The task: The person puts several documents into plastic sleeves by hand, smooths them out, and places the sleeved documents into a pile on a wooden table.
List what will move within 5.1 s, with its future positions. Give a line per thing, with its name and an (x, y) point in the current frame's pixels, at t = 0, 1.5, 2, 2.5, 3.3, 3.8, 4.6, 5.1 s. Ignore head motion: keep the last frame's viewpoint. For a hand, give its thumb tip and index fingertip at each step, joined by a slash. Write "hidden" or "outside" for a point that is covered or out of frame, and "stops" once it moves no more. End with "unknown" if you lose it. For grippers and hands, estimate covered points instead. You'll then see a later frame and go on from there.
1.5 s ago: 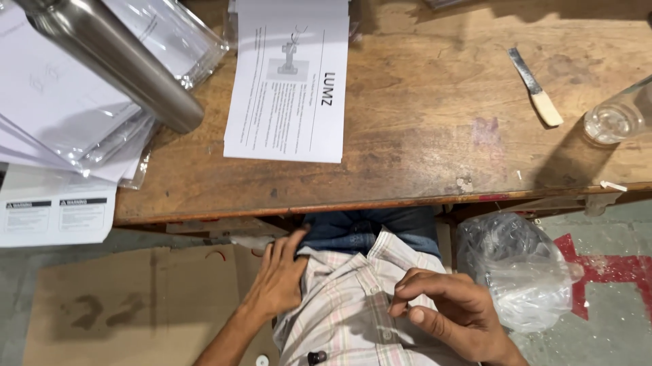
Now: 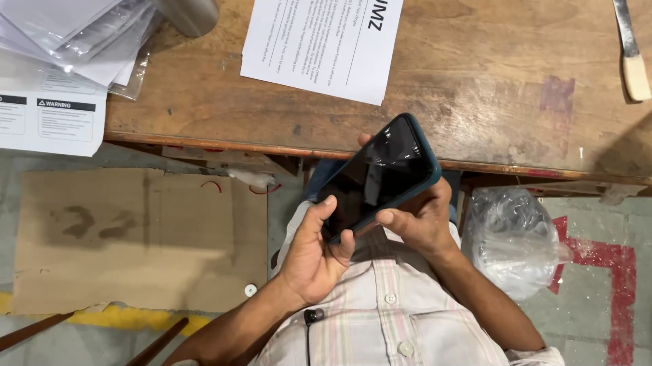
teal smartphone: (375, 175) (204, 99) (190, 85) (193, 89) (195, 105) stops
LUMZ instruction sheet: (324, 25) (324, 25) (324, 25) (324, 25) (344, 31) (350, 45) (375, 59) (350, 27)
left hand: (328, 199)/(348, 194) (237, 144)/(209, 92) (206, 118)/(190, 79) (193, 127)/(182, 102) (372, 143)/(357, 82) (370, 149)/(366, 83) (358, 173)/(364, 124) (347, 96)/(349, 81)
right hand: (379, 214)/(386, 144) (408, 215)/(381, 178) (387, 232)/(371, 198) (634, 358)/(640, 290) (379, 160)/(383, 87) (387, 134)/(376, 105) (389, 165)/(378, 147) (508, 45)/(517, 34)

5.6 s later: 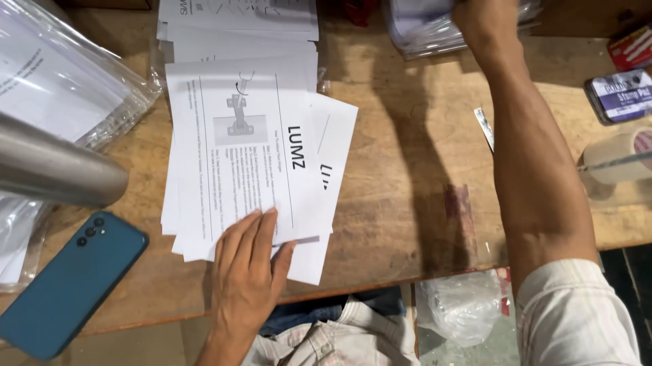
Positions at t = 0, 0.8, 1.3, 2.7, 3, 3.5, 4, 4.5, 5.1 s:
clear plastic sleeve with documents: hidden (394, 171) (407, 191) (372, 170) (433, 173) (376, 161) (370, 171) (366, 170) (364, 168)
LUMZ instruction sheet: (242, 158) (227, 201) stops
left hand: (291, 245)/(271, 213) (345, 231)/(354, 207) (352, 215)/(359, 186) (365, 234)/(365, 219) (376, 196)/(407, 204) (334, 211)/(335, 189) (347, 222)/(331, 182) stops

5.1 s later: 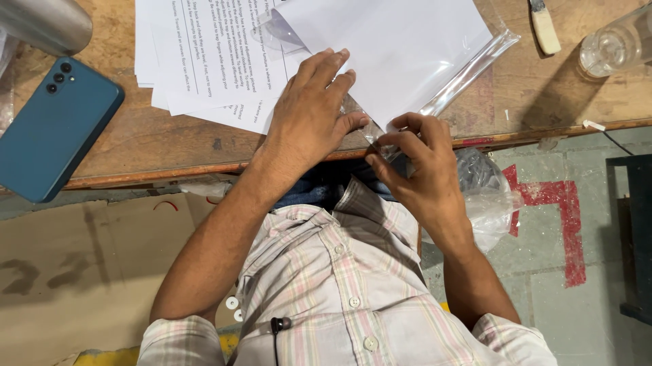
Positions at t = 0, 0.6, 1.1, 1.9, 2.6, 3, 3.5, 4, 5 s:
clear plastic sleeve with documents: (387, 53) (388, 53) (386, 51) (413, 55) (412, 50) (411, 51) (412, 55) (418, 50) (423, 52)
left hand: (367, 124)/(350, 77) (367, 125)/(351, 78) (364, 128)/(349, 79) (363, 138)/(392, 127) (354, 110)/(361, 96) (355, 112)/(360, 98) (363, 122)/(376, 110) (380, 157)/(405, 140) (371, 142)/(408, 135)
right hand: (374, 157)/(384, 142) (379, 149)/(385, 140) (417, 129)/(419, 130) (432, 122)/(435, 111) (366, 186)/(368, 128) (369, 159)/(376, 123) (397, 150)/(399, 117) (422, 163)/(416, 160) (449, 137)/(447, 135)

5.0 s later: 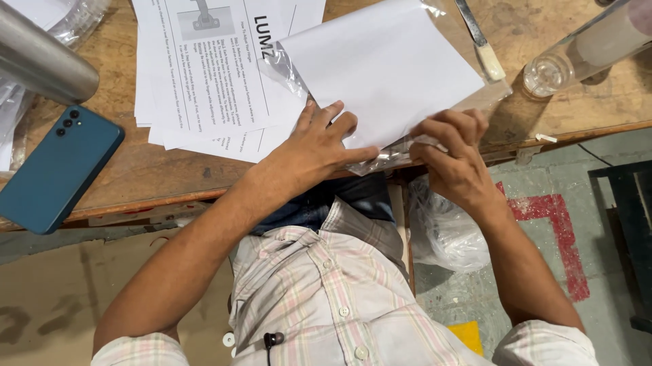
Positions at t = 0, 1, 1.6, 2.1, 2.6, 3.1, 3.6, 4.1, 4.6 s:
clear plastic sleeve with documents: (382, 76) (375, 74) (393, 83) (383, 82) (391, 84) (386, 86) (379, 85) (387, 92) (392, 23)
left hand: (347, 159)/(379, 150) (354, 147)/(422, 142) (362, 128)/(422, 139) (356, 146)/(440, 141) (356, 131)/(430, 134) (356, 139)/(433, 139) (360, 136)/(437, 118) (383, 204)/(414, 149) (392, 43)/(372, 49)
right hand: (416, 148)/(413, 146) (434, 136)/(419, 126) (460, 153)/(454, 150) (463, 133)/(449, 120) (491, 143)/(488, 141) (518, 140)/(508, 126) (493, 126)/(493, 118) (475, 181)/(460, 179) (555, 4)/(544, 4)

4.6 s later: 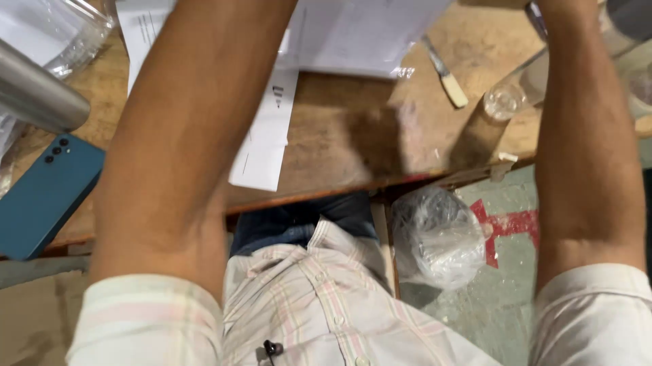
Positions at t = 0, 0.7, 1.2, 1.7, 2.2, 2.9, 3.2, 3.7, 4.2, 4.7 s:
clear plastic sleeve with documents: (362, 30) (363, 76) (355, 73) (344, 77) (358, 45) (356, 40) (352, 38) (358, 37) (365, 31) (360, 34)
LUMZ instruction sheet: (204, 86) (204, 86) (204, 86) (204, 86) (204, 75) (188, 98) (189, 95) (178, 100) (167, 105) (160, 106)
left hand: (362, 48)/(344, 55) (333, 140)/(340, 132) (345, 163)/(350, 145) (358, 173)/(353, 167) (374, 178)/(375, 168) (397, 164)/(390, 134) (397, 164)/(389, 133) (398, 163)/(394, 134) (403, 157)/(399, 132) (397, 154)/(401, 131)
right hand: (505, 9)/(496, 9) (442, 117)/(436, 109) (333, 47)/(336, 1) (287, 68)/(270, 34) (207, 178)/(180, 94) (185, 213)/(166, 151) (188, 204)/(169, 165) (176, 199)/(167, 174) (175, 191)/(153, 179) (174, 181)/(141, 168)

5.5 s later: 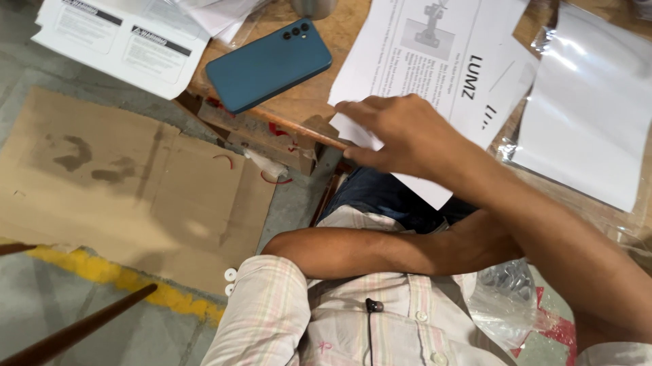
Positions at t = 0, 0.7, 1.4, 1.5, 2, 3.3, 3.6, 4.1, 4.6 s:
clear plastic sleeve with documents: (585, 114) (558, 120) (561, 116) (569, 118) (582, 124) (568, 133) (578, 138) (579, 141) (588, 140)
LUMZ instruction sheet: (424, 66) (426, 62) (398, 92) (404, 92) (410, 87) hidden (555, 346) (565, 351) (555, 351)
left hand: (506, 231)/(523, 216) (491, 231)/(518, 204) (497, 236)/(521, 201) (499, 237)/(526, 201) (510, 237)/(535, 207) (480, 221)/(506, 203) (489, 206)/(505, 202) (492, 199)/(526, 192) (497, 202)/(541, 188)
right hand: (361, 139)/(344, 103) outside/(548, 247) (387, 190)/(389, 163) (391, 185)/(394, 160) (399, 166)/(396, 151) unknown

